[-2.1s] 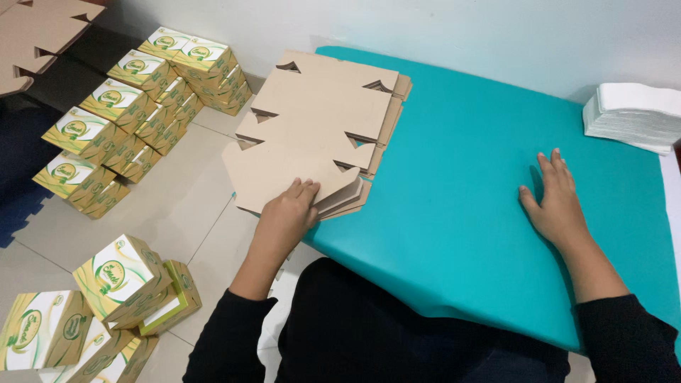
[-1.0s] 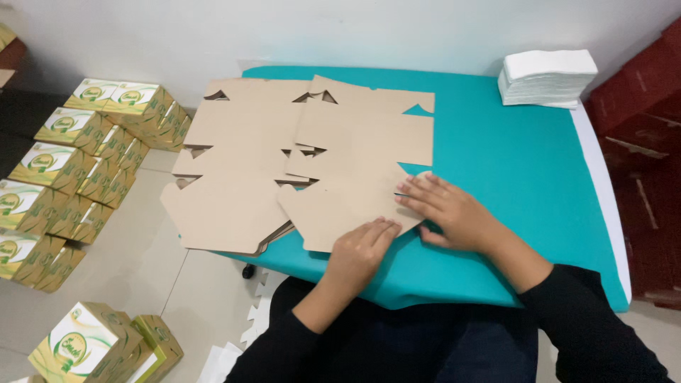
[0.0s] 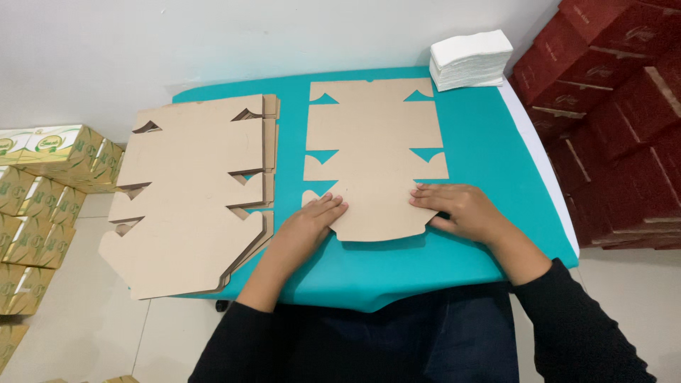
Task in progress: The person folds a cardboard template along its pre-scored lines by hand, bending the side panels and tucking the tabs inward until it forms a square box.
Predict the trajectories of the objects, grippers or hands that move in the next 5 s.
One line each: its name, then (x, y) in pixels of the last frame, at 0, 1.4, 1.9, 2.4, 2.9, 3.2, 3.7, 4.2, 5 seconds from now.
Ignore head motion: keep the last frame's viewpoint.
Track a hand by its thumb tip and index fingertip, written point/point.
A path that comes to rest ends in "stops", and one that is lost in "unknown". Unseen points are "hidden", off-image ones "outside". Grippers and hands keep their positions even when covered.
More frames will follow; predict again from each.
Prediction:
red and tan cardboard box template: (375, 157) (372, 147) (377, 148) (374, 147) (375, 149) (378, 146) (390, 131) (384, 146) (374, 148)
left hand: (326, 226)/(346, 207) (350, 170)/(327, 146) (355, 188)/(359, 166) (356, 192)/(356, 167) (347, 192)/(318, 159) (334, 173)/(317, 166) (346, 193)/(334, 170) (340, 173)/(338, 167) (336, 173)/(342, 153)
right hand: (424, 216)/(412, 204) (409, 157)/(409, 137) (374, 204)/(359, 192) (421, 205)/(407, 196) (437, 182)/(438, 158) (442, 179)/(446, 177) (480, 114)/(474, 114) (434, 144)/(441, 128) (416, 136)/(435, 104)

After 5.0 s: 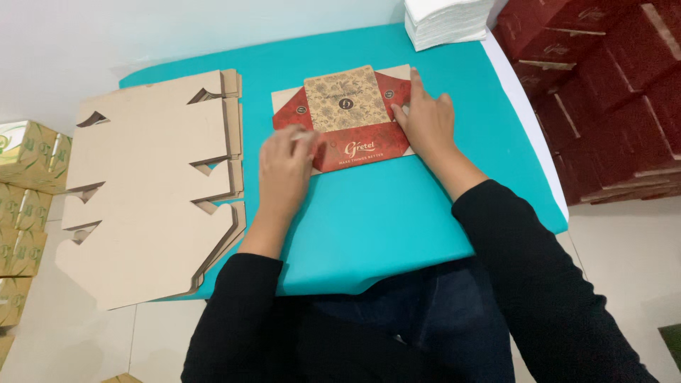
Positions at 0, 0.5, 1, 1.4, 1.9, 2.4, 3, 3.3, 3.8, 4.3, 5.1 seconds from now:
red and tan cardboard box template: (349, 122) (353, 121) (351, 120) (351, 121) (352, 122) (356, 129) (369, 101) (373, 107) (348, 104) (351, 109) (360, 155)
left hand: (309, 155)/(313, 132) (327, 179)/(334, 171) (328, 179)/(333, 174) (329, 180)/(333, 175) (323, 174)/(284, 132) (311, 158)/(277, 145) (286, 186)/(296, 140) (309, 164)/(278, 129) (269, 135)/(274, 131) (285, 147)/(267, 109) (313, 210)/(313, 188)
right hand: (394, 106)/(413, 68) (359, 173)/(348, 168) (382, 169)/(373, 161) (412, 163)/(403, 158) (420, 149)/(435, 120) (432, 128)/(423, 125) (457, 59)/(453, 66) (459, 67)/(456, 67) (418, 104)/(443, 48) (412, 100)/(431, 69) (415, 167)/(435, 114)

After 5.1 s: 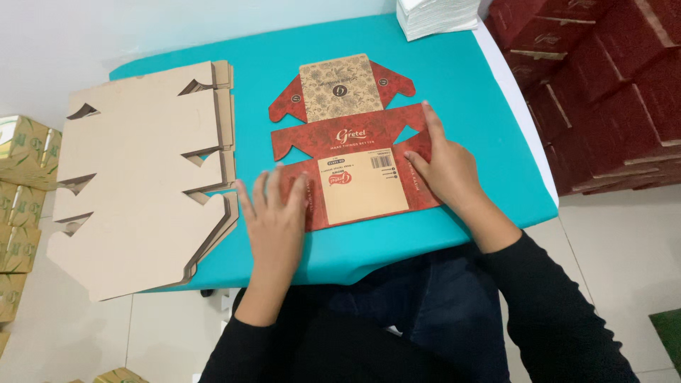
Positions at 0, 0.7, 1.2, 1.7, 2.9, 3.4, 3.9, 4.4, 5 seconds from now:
red and tan cardboard box template: (350, 145) (350, 130) (350, 131) (348, 130) (357, 68) (410, 118) (374, 138) (358, 148) (373, 139)
left hand: (304, 200)/(304, 178) (370, 238)/(350, 194) (346, 243)/(326, 202) (292, 137)/(271, 127) (296, 65)/(274, 62) (308, 127)/(251, 84) (366, 215)/(310, 145) (263, 209)/(274, 189) (285, 206)/(287, 194)
right hand: (405, 156)/(425, 103) (353, 220)/(347, 195) (401, 209)/(396, 190) (412, 209)/(405, 187) (439, 149)/(456, 121) (441, 165)/(416, 150) (402, 189)/(386, 173) (424, 183)/(418, 162) (329, 196)/(329, 182)

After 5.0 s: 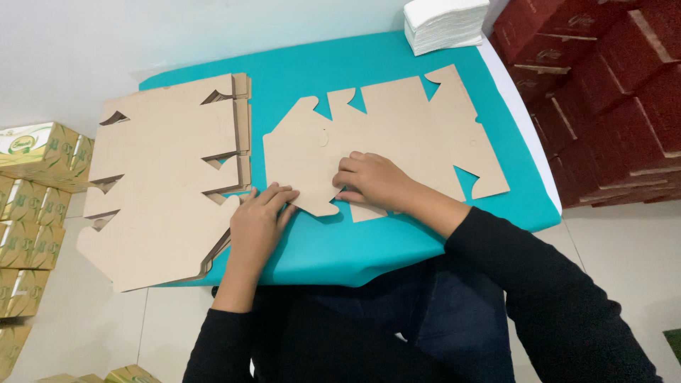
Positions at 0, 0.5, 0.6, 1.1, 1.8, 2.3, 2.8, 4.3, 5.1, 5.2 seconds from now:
left hand: (297, 206)/(299, 195) (295, 186)/(287, 175) (293, 185)/(284, 171) (297, 215)/(298, 193) (324, 206)/(306, 184) (364, 219)/(347, 175) (361, 215)/(346, 168) (363, 208)/(349, 180) (385, 194)/(380, 165) (384, 192)/(381, 161)
right hand: (338, 198)/(339, 184) (333, 181)/(338, 179) (333, 182)/(335, 172) (326, 194)/(307, 188) (390, 162)/(362, 149) (382, 197)/(365, 172) (366, 198)/(362, 166) (371, 184)/(359, 182) (456, 155)/(443, 141) (455, 155)/(443, 143)

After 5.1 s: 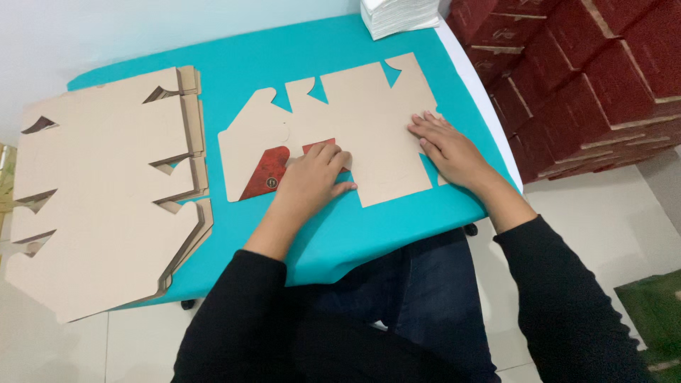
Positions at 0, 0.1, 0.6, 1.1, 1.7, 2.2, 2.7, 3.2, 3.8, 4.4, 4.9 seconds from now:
red and tan cardboard box template: (335, 133) (336, 132) (337, 124) (335, 119) (333, 123) (341, 125) (341, 127) (341, 128) (332, 129) stops
left hand: (353, 187)/(346, 158) (352, 186)/(346, 153) (355, 172)/(349, 138) (356, 168)/(344, 129) (352, 169)/(363, 159) (357, 180)/(362, 166) (357, 181)/(362, 165) (404, 182)/(398, 155) (431, 183)/(425, 149) (440, 188)/(421, 151) (436, 184)/(418, 144)
right hand: (421, 142)/(407, 129) (420, 142)/(407, 131) (431, 161)/(412, 145) (412, 151)/(419, 149) (402, 145)/(402, 137) (387, 167)/(384, 164) (472, 144)/(457, 125) (464, 149)/(453, 141) (446, 136)/(456, 133) (458, 147)/(449, 143) (434, 151)/(425, 130)

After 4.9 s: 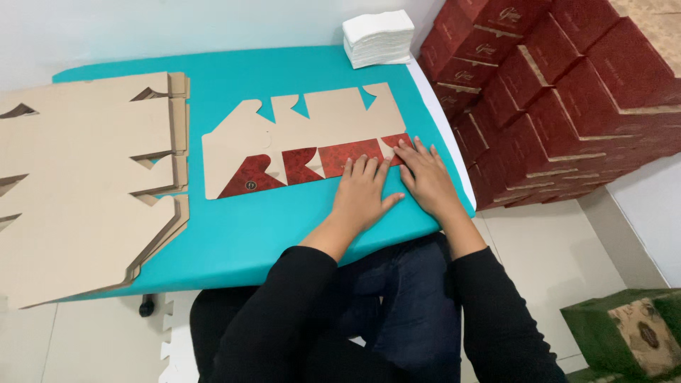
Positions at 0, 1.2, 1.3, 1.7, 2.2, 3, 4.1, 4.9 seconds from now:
red and tan cardboard box template: (309, 140) (299, 161) (300, 158) (300, 163) (318, 180) (346, 147) stops
left hand: (402, 196)/(388, 160) (352, 244)/(321, 198) (350, 252)/(314, 196) (335, 252)/(318, 214) (248, 232)/(231, 217) (272, 210)/(258, 148) (262, 177)/(250, 147) (260, 179)/(246, 140)
right hand: (402, 167)/(395, 149) (355, 217)/(359, 200) (349, 222)/(348, 202) (323, 158)/(314, 137) (338, 217)/(346, 186) (332, 157)/(338, 133) (285, 175)/(288, 169) (306, 170)/(295, 173)

